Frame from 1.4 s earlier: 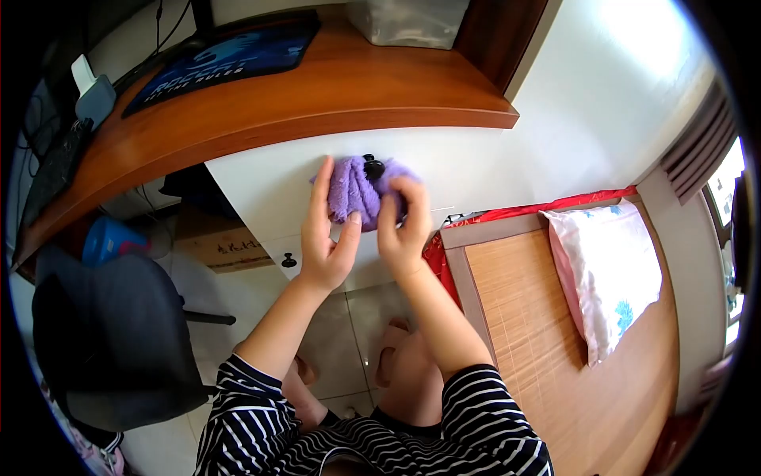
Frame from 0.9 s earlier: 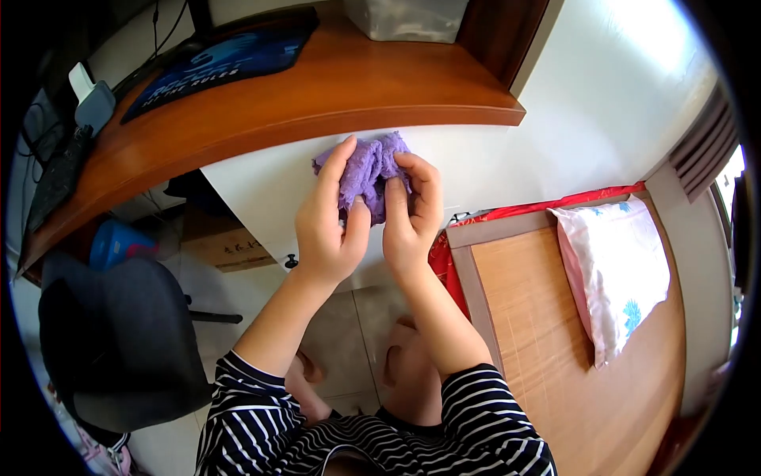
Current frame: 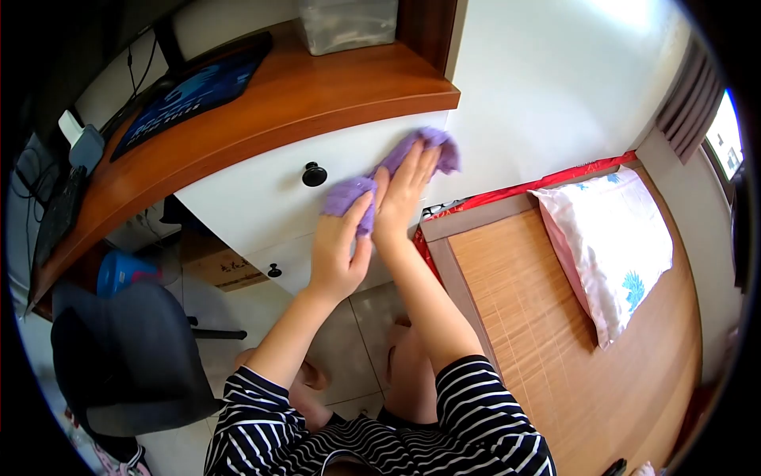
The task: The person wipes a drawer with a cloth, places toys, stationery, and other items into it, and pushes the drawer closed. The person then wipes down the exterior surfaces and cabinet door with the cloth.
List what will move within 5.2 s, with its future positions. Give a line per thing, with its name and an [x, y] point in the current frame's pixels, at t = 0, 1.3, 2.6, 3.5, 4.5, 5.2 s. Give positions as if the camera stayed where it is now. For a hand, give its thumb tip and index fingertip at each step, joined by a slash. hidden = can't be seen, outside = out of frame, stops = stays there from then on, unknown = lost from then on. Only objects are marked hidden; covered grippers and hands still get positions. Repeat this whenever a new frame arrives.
purple cloth: [386, 173] [289, 233] [252, 235] [270, 281] [273, 300] [291, 254]
left hand: [359, 228]/[368, 198] [272, 269]/[269, 253] [246, 276]/[245, 265] [249, 297]/[249, 283] [261, 306]/[263, 295] [291, 274]/[302, 255]
right hand: [376, 169]/[414, 141] [281, 255]/[265, 237] [252, 264]/[224, 242] [279, 285]/[258, 277] [284, 282]/[261, 280] [303, 259]/[306, 244]

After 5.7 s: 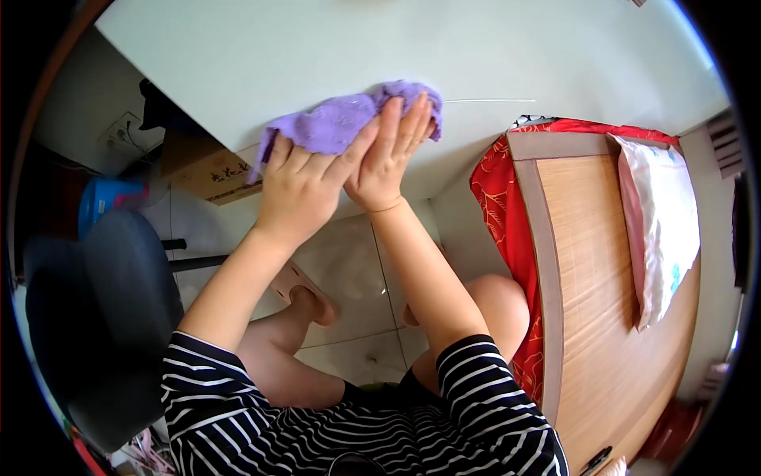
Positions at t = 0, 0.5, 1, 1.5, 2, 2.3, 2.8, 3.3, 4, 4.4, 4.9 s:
purple cloth: [345, 120] [358, 139] [424, 142] [484, 97] [484, 96] [442, 144] [402, 142] [376, 179] [290, 195] [281, 167] [295, 188]
left hand: [340, 155]/[374, 123] [351, 178]/[383, 144] [412, 174]/[454, 152] [473, 133]/[519, 119] [465, 140]/[510, 121] [429, 175]/[467, 158] [396, 197]/[413, 153] [369, 212]/[387, 185] [307, 229]/[295, 196] [281, 200]/[252, 169] [289, 212]/[257, 185]
right hand: [357, 135]/[386, 96] [363, 148]/[403, 115] [430, 139]/[473, 130] [480, 92]/[536, 94] [476, 94]/[535, 96] [443, 130]/[491, 132] [406, 133]/[471, 123] [378, 169]/[424, 153] [306, 201]/[293, 180] [303, 178]/[288, 145] [321, 196]/[311, 172]

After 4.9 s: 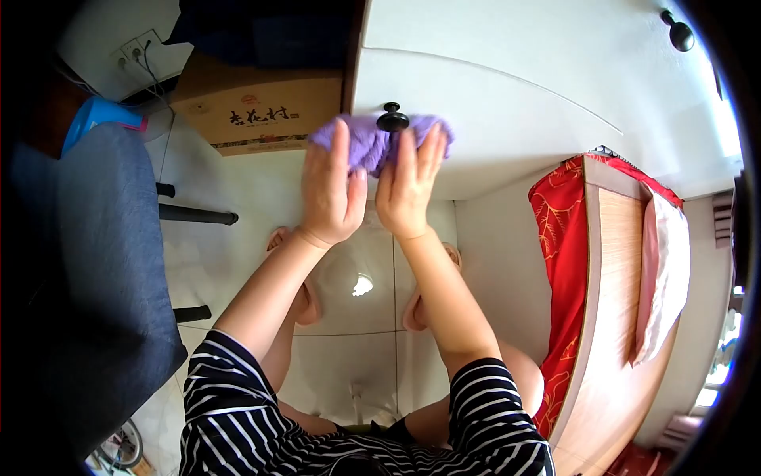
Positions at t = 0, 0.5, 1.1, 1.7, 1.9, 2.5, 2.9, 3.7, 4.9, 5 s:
purple cloth: [375, 140] [377, 138] [379, 116] [376, 137] [378, 145] [417, 142] [407, 189] [463, 171] [457, 189] [448, 193]
left hand: [358, 168]/[335, 119] [345, 147]/[329, 85] [354, 144]/[343, 100] [357, 162]/[355, 135] [360, 166]/[364, 146] [398, 175]/[411, 149] [383, 207]/[407, 190] [438, 188]/[464, 178] [431, 205]/[453, 196] [419, 211]/[439, 202]
right hand: [394, 162]/[400, 128] [420, 140]/[410, 113] [378, 143]/[413, 105] [369, 158]/[378, 134] [368, 162]/[375, 146] [408, 158]/[414, 136] [406, 199]/[418, 182] [456, 172]/[488, 159] [466, 181]/[493, 184] [461, 187]/[483, 192]

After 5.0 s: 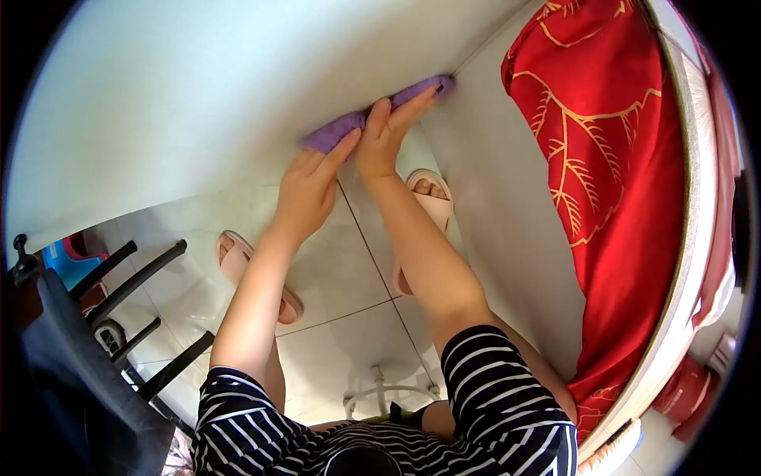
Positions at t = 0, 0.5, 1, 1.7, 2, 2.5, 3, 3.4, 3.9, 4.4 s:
purple cloth: [363, 118] [363, 108] [330, 141] [341, 141] [324, 147] [182, 176] [232, 178] [168, 188] [114, 206] [197, 188]
left hand: [327, 169]/[351, 141] [326, 163]/[334, 119] [314, 195]/[319, 172] [326, 164]/[337, 147] [301, 175]/[305, 152] [152, 226]/[154, 211] [203, 201]/[204, 198] [151, 209]/[141, 207] [96, 237]/[79, 226] [176, 204]/[168, 190]
right hand: [380, 99]/[433, 89] [388, 86]/[436, 78] [340, 130]/[357, 110] [362, 127]/[417, 100] [333, 134]/[383, 108] [181, 203]/[185, 137] [244, 192]/[230, 159] [181, 207]/[155, 210] [141, 225]/[121, 221] [218, 199]/[201, 195]

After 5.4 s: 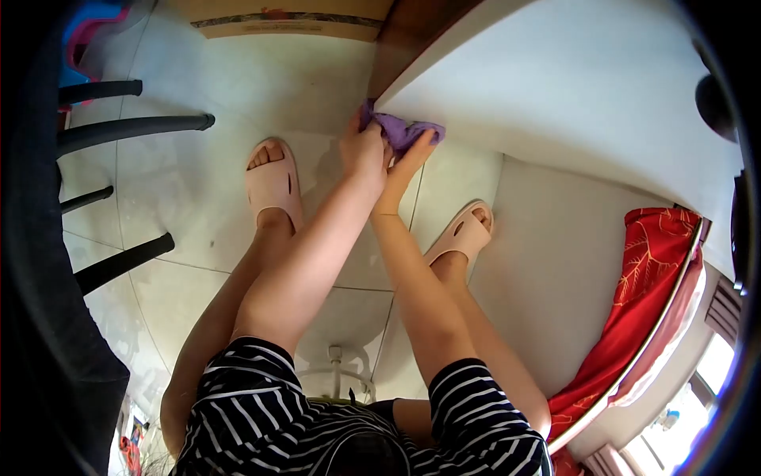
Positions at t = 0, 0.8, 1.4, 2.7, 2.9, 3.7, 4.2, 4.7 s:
purple cloth: [397, 129] [413, 125] [514, 155] [502, 155] [535, 151] [548, 147] [555, 153] [503, 155]
left hand: [378, 119]/[376, 105] [399, 124]/[399, 117] [495, 155]/[499, 154] [478, 153]/[483, 154] [495, 149]/[500, 150] [496, 152]/[500, 147] [507, 158]/[509, 149] [477, 162]/[482, 159]
right hand: [393, 141]/[423, 124] [428, 133]/[425, 124] [528, 161]/[545, 158] [521, 156]/[535, 157] [538, 158]/[570, 166] [538, 154]/[578, 163] [550, 159]/[594, 170] [504, 156]/[534, 165]

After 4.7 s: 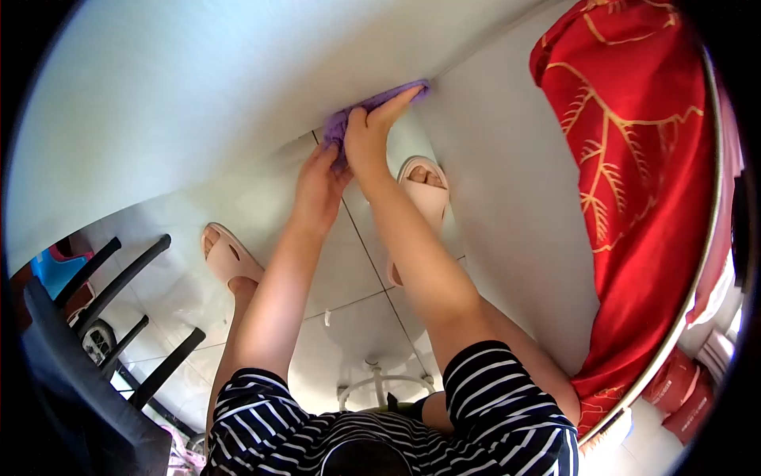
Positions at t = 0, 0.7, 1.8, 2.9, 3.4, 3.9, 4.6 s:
purple cloth: [363, 109] [291, 135] [248, 175] [141, 212] [37, 316] [58, 388] outside
white cabinet door with black knob: [238, 77] [238, 77] [238, 77] [238, 77] [238, 77] outside [517, 152]
left hand: [334, 143]/[346, 131] [260, 160]/[277, 150] [222, 174]/[226, 165] [127, 239]/[113, 199] unknown
right hand: [362, 111]/[417, 87] [287, 143]/[340, 115] [249, 155]/[261, 128] [150, 223]/[148, 187] [73, 359]/[18, 247] unknown

